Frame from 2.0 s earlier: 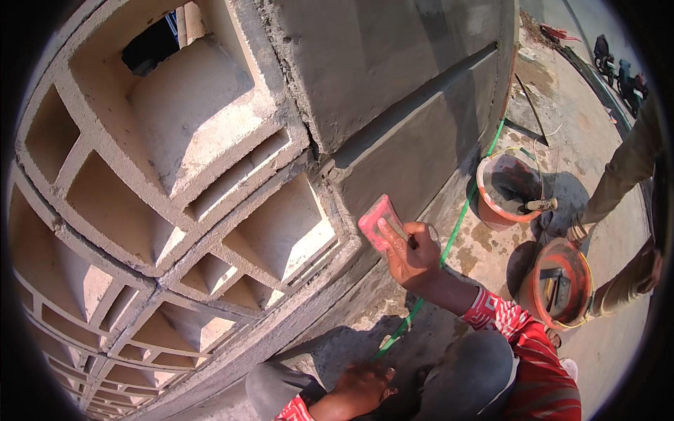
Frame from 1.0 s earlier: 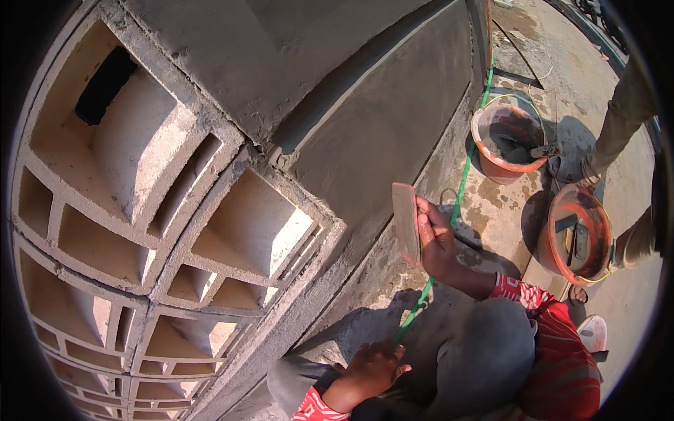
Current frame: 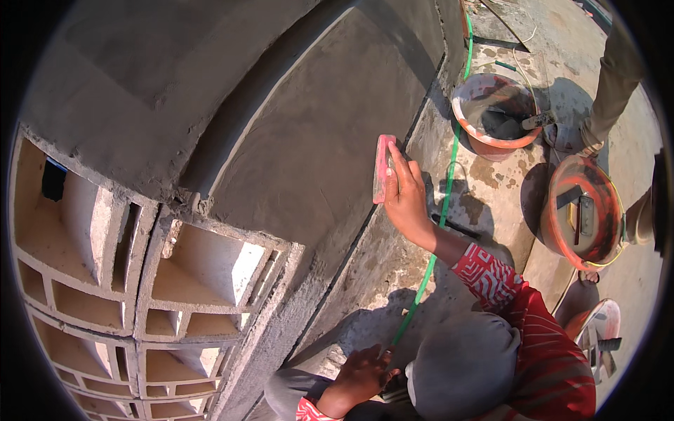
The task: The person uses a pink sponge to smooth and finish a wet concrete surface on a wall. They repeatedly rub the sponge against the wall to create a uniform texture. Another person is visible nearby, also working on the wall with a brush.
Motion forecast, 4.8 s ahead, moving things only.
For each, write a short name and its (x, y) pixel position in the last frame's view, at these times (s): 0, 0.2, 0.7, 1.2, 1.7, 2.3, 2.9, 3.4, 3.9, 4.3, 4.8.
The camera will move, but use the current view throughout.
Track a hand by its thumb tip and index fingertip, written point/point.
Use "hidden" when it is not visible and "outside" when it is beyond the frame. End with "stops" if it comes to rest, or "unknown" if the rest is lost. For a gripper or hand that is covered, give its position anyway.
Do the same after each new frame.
pink sponge float with handle: (384, 168) (346, 244) (347, 250) (378, 201) (402, 145) (379, 198) (364, 178) (351, 221) (368, 227) (354, 266) (368, 215)
left hand: (398, 372)/(391, 349) (390, 371)/(392, 350) (390, 369)/(396, 351) (391, 370)/(397, 353) (394, 376)/(393, 356) (394, 384)/(390, 362) stops
right hand: (392, 178)/(397, 146) (356, 248)/(354, 218) (357, 258)/(354, 231) (374, 227)/(374, 196) (411, 159)/(411, 137) (387, 216)/(385, 194) (374, 200)/(376, 171) (359, 240)/(356, 209) (376, 236)/(371, 209) (371, 274)/(354, 254) (379, 236)/(367, 197)

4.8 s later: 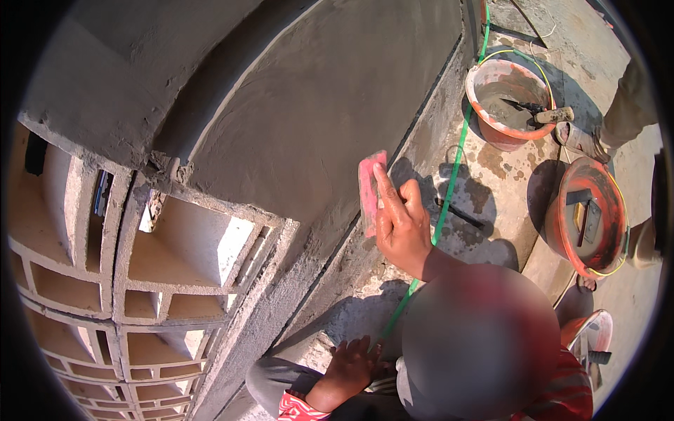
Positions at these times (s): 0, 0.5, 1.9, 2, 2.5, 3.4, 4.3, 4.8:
pink sponge float with handle: (372, 193) (357, 213) (374, 179) (359, 218) (380, 196) (349, 239) (324, 110) (312, 121)
right hand: (381, 216)/(372, 172) (372, 230)/(362, 189) (377, 205)/(371, 166) (371, 238)/(356, 204) (396, 211)/(385, 169) (368, 248)/(343, 243) (341, 130)/(337, 83) (319, 140)/(315, 89)

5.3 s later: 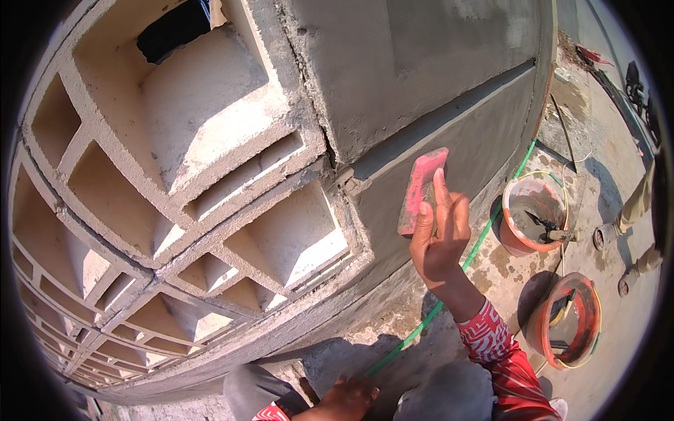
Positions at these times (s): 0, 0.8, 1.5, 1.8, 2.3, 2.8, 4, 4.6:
pink sponge float with handle: (422, 191) (393, 217) (414, 215) (418, 214) (406, 219) (527, 243) (502, 227) (527, 216)
left hand: (368, 408)/(374, 388) (373, 408)/(372, 389) (380, 410)/(379, 391) (384, 415)/(384, 395) (378, 410)/(380, 391) (376, 413)/(378, 392) (291, 393)/(287, 370) (344, 378)/(334, 353)
right hand: (421, 203)/(436, 171) (405, 252)/(392, 220) (413, 237)/(406, 201) (421, 237)/(413, 199) (408, 245)/(394, 210) (535, 234)/(530, 219) (498, 231)/(504, 230) (536, 212)/(527, 201)

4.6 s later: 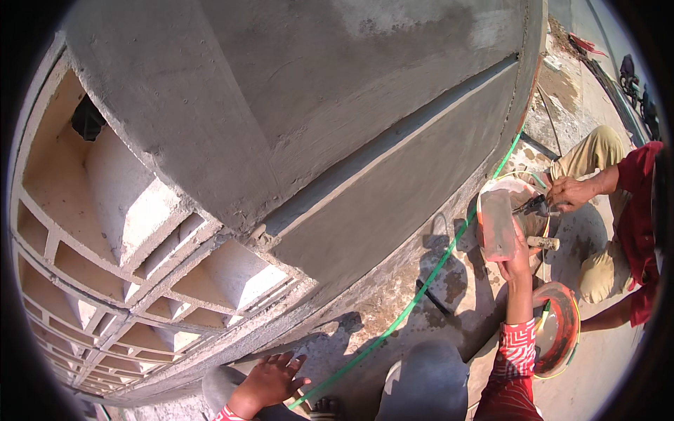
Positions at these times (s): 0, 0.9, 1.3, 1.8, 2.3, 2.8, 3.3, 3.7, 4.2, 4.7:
pink sponge float with handle: (497, 224) (338, 314) (348, 315) (356, 295) (351, 280) (334, 292) (321, 320) (317, 329) (340, 301) (338, 288)
left hand: (310, 382)/(302, 358) (342, 405)/(340, 388) (336, 408)/(334, 389) (324, 408)/(320, 389) (322, 405)/(319, 386) (323, 406)/(321, 387) (322, 406)/(323, 389) (323, 406)/(322, 388) (322, 404)/(322, 390) (333, 406)/(332, 387)
right hand: (508, 221)/(499, 208) (350, 322)/(331, 318) (373, 318)/(345, 309) (364, 304)/(360, 287) (354, 293)/(355, 276) (337, 306)/(340, 289) (333, 329)/(323, 317) (334, 328)/(321, 316) (354, 308)/(343, 293) (367, 295)/(339, 286)

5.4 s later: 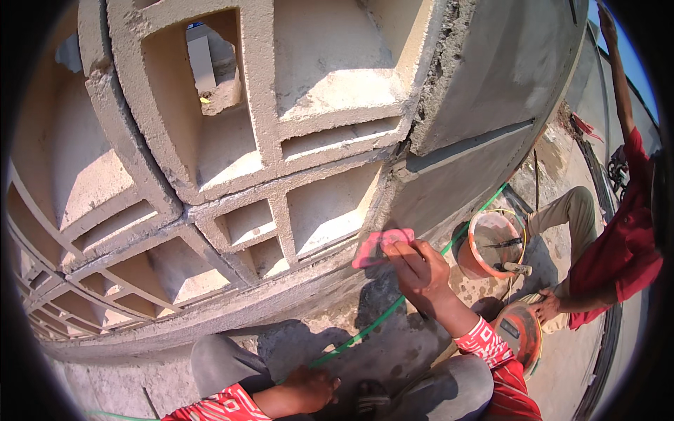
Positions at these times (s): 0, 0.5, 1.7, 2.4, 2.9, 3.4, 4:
pink sponge float with handle: (381, 247) (387, 249) (435, 216) (426, 200) (415, 272) (422, 276) (408, 220)
left hand: (334, 401)/(335, 382) (327, 400)/(324, 390) (323, 394)/(320, 377) (314, 396)/(314, 378) (318, 391)/(314, 373) (321, 388)/(315, 371) (231, 390)/(221, 371)
right hand: (400, 264)/(386, 244) (407, 256)/(399, 241) (452, 233)/(446, 214) (433, 223)/(441, 194) (421, 279)/(412, 252) (434, 295)/(421, 257) (396, 236)/(412, 212)

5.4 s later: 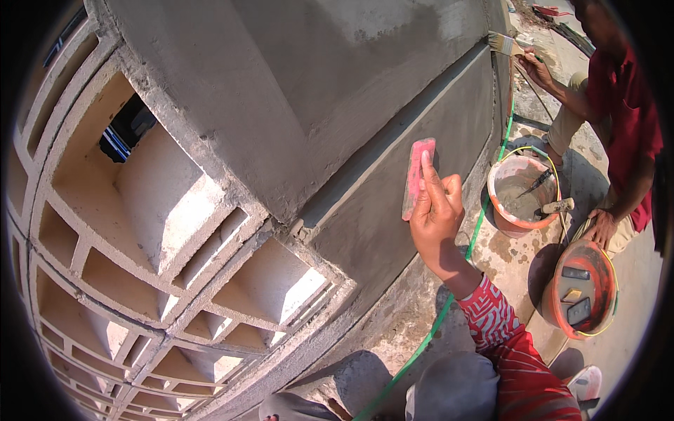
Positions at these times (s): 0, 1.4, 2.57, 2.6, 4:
pink sponge float with handle: (419, 179) (361, 219) (416, 206) (409, 199) (452, 205)
left hand: outside outside outside outside outside/(260, 418)
right hand: (426, 195)/(423, 159) (384, 239)/(352, 211) (410, 229)/(398, 203) (413, 217)/(403, 187) (451, 210)/(455, 189)

